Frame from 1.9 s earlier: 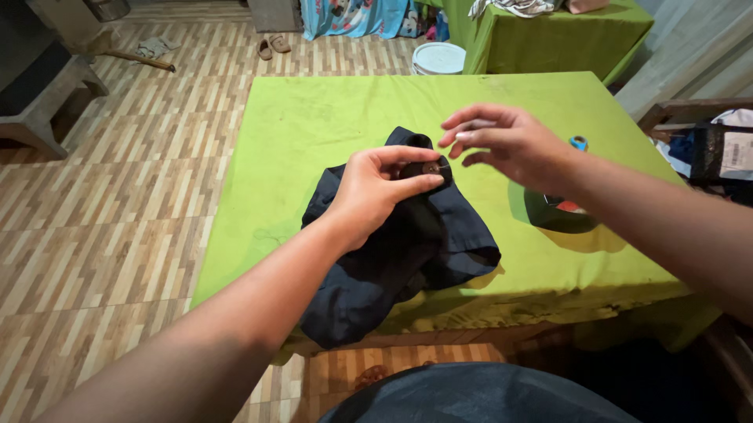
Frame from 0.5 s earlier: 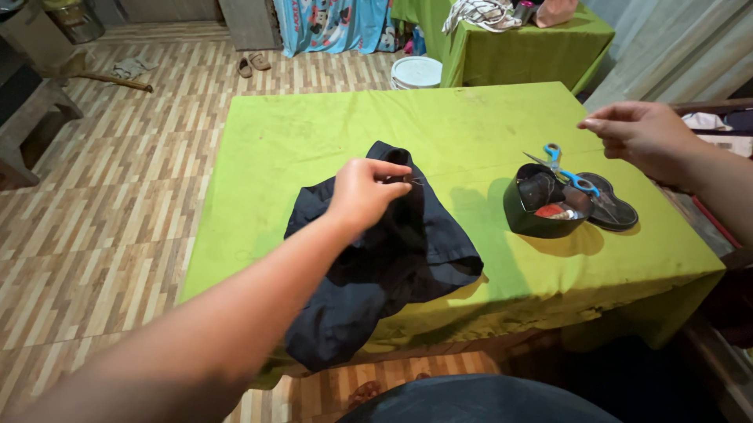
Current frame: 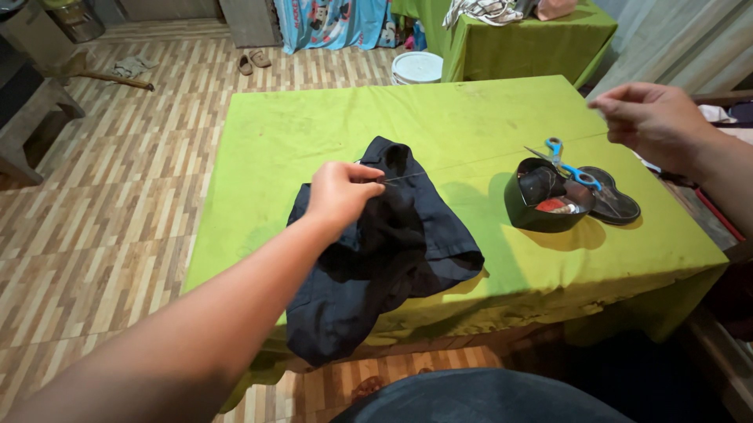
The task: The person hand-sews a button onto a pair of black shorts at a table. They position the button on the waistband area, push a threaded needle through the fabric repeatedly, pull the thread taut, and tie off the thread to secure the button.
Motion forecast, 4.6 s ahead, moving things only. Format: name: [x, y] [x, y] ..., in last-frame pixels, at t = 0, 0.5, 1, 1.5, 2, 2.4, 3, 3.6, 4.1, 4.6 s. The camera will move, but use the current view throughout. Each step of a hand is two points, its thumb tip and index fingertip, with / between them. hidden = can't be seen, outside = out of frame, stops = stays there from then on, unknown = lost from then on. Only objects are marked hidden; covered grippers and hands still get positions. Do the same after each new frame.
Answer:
needle with thread: [589, 105] hidden hidden hidden hidden hidden [447, 160] [436, 177] [431, 176] [426, 172]
small brown button: hidden [416, 181] [431, 180] [432, 184] [432, 173] [425, 173] [396, 163] [409, 167] [418, 170] hidden
left hand: [380, 189]/[380, 174] [404, 178]/[404, 160] [417, 178]/[407, 155] [409, 184]/[400, 161] [418, 180]/[422, 169] [410, 181]/[412, 168] [386, 176]/[403, 154] [411, 175]/[411, 151] [417, 184]/[420, 153] [416, 169]/[421, 151]
right hand: [607, 102]/[601, 107] [503, 152]/[496, 143] [433, 192]/[436, 173] [432, 192]/[434, 173] [434, 185]/[432, 169] [429, 185]/[426, 167] [469, 167]/[454, 158] [448, 177]/[438, 173] [440, 175]/[440, 180] [431, 176]/[431, 184]

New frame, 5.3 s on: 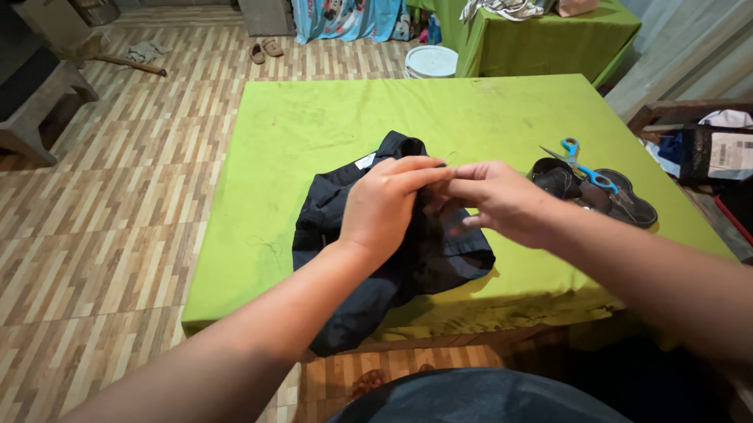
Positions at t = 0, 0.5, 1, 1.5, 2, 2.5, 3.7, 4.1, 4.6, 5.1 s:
needle with thread: [444, 166] [448, 165] [440, 167] [441, 151] [528, 82] [622, 46] [596, 56] [516, 102] [448, 156] [454, 139]
left hand: [416, 185]/[444, 171] [418, 193]/[445, 190] [421, 194]/[443, 195] [410, 193]/[419, 191] [407, 195]/[420, 194] [409, 199]/[424, 196] [407, 200]/[422, 196] [417, 174]/[410, 148] [422, 156]/[428, 149] [412, 197]/[407, 189]
right hand: [448, 188]/[436, 194] [458, 157]/[444, 162] [451, 164]/[437, 173] [454, 133]/[442, 139] [540, 79]/[524, 74] [615, 39]/[617, 23] [588, 46]/[589, 30] [523, 100]/[506, 96] [448, 152]/[436, 155] [460, 139]/[452, 140]

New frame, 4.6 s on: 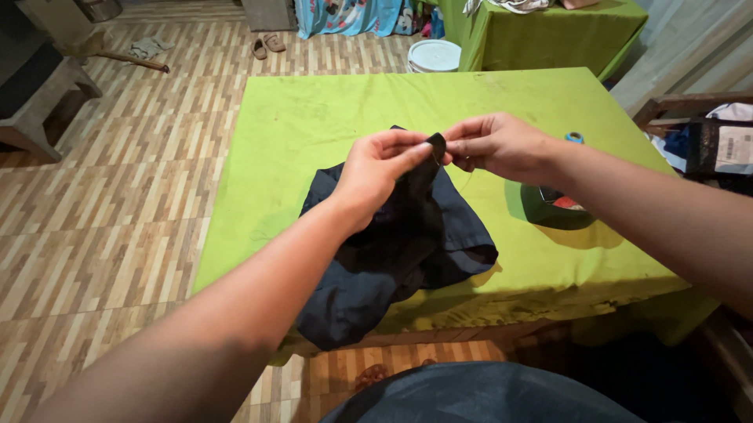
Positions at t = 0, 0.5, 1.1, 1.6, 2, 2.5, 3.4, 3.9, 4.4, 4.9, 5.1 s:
needle with thread: [451, 150] [457, 133] [442, 170] [444, 169] [441, 167] [441, 173] [445, 171] [480, 120] [621, 14] [487, 147] [454, 175]
left hand: [424, 151]/[431, 144] [414, 192]/[409, 184] [418, 190]/[406, 183] [418, 189]/[405, 181] [421, 183]/[404, 179] [422, 192]/[407, 187] [423, 194]/[413, 187] [421, 190]/[406, 186] [424, 185]/[421, 179] [427, 193]/[419, 187] [426, 194]/[419, 189]
right hand: [451, 146]/[438, 150] [463, 133]/[455, 134] [447, 169]/[443, 175] [446, 167]/[444, 176] [443, 165]/[442, 173] [444, 168]/[440, 177] [456, 169]/[453, 174] [493, 115]/[478, 114] [630, 17]/[613, 14] [503, 143]/[489, 150] [466, 173]/[454, 175]

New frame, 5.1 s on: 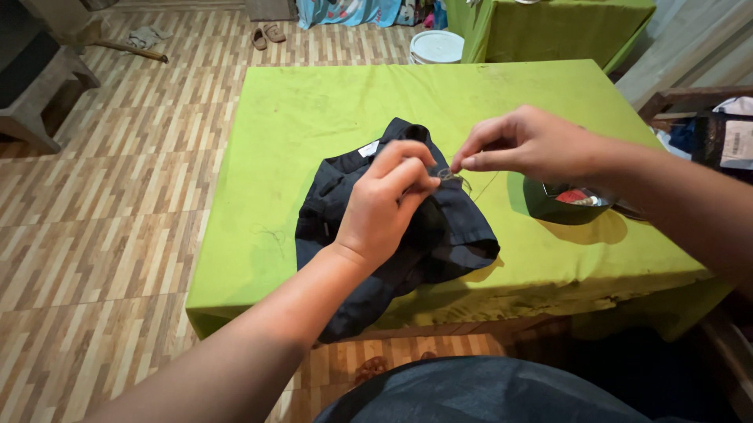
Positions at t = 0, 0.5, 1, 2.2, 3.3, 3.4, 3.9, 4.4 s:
needle with thread: [456, 169] [453, 174] [506, 105] [485, 128] [441, 150] hidden hidden hidden
left hand: [428, 188]/[421, 183] [424, 177]/[412, 170] [425, 186]/[412, 178] [420, 189]/[421, 178] [423, 154]/[412, 146] [430, 154]/[418, 143] [436, 156]/[418, 141] [426, 160]/[407, 146]
right hand: [468, 167]/[456, 168] [466, 188]/[455, 169] [493, 115]/[488, 113] [478, 114]/[490, 125] [455, 155]/[450, 142] [449, 157]/[448, 148] [450, 156]/[451, 149] [454, 149]/[452, 139]

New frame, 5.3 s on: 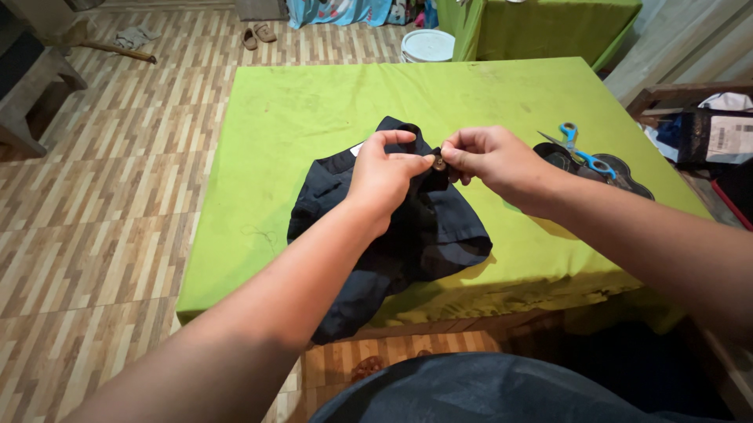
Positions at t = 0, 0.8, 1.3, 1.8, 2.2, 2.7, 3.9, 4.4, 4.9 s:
needle with thread: hidden hidden hidden hidden hidden hidden hidden [434, 174] [393, 153]
left hand: [428, 159]/[410, 138] [429, 153]/[398, 138] [433, 167]/[411, 145] [431, 160]/[409, 145] [438, 153]/[426, 159] [429, 161]/[429, 171] [456, 195]/[446, 199] [424, 160]/[434, 179] [385, 126]/[382, 137]
right hand: [445, 153]/[443, 166] [443, 160]/[447, 153] [442, 179]/[447, 165] [457, 153]/[453, 150] [448, 171]/[446, 156] [439, 178]/[443, 169] [472, 210]/[473, 188] [484, 215]/[487, 195] [484, 219]/[492, 198]

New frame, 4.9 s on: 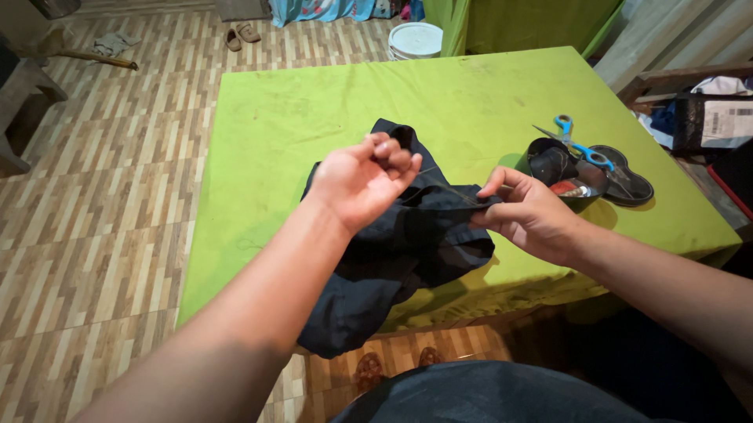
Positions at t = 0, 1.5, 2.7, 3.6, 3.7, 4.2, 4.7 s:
needle with thread: [388, 155] hidden hidden hidden hidden [425, 175] hidden
left hand: [378, 128]/[376, 140] [455, 212]/[453, 204] [447, 184]/[440, 185] [451, 190]/[448, 186] [449, 186]/[444, 184] [430, 172]/[427, 171] [445, 203]/[444, 189]
right hand: [483, 218]/[490, 196] [479, 205]/[478, 186] [471, 194]/[469, 186] [476, 194]/[470, 181] [473, 193]/[469, 183] [477, 198]/[474, 185] [474, 202]/[469, 189]

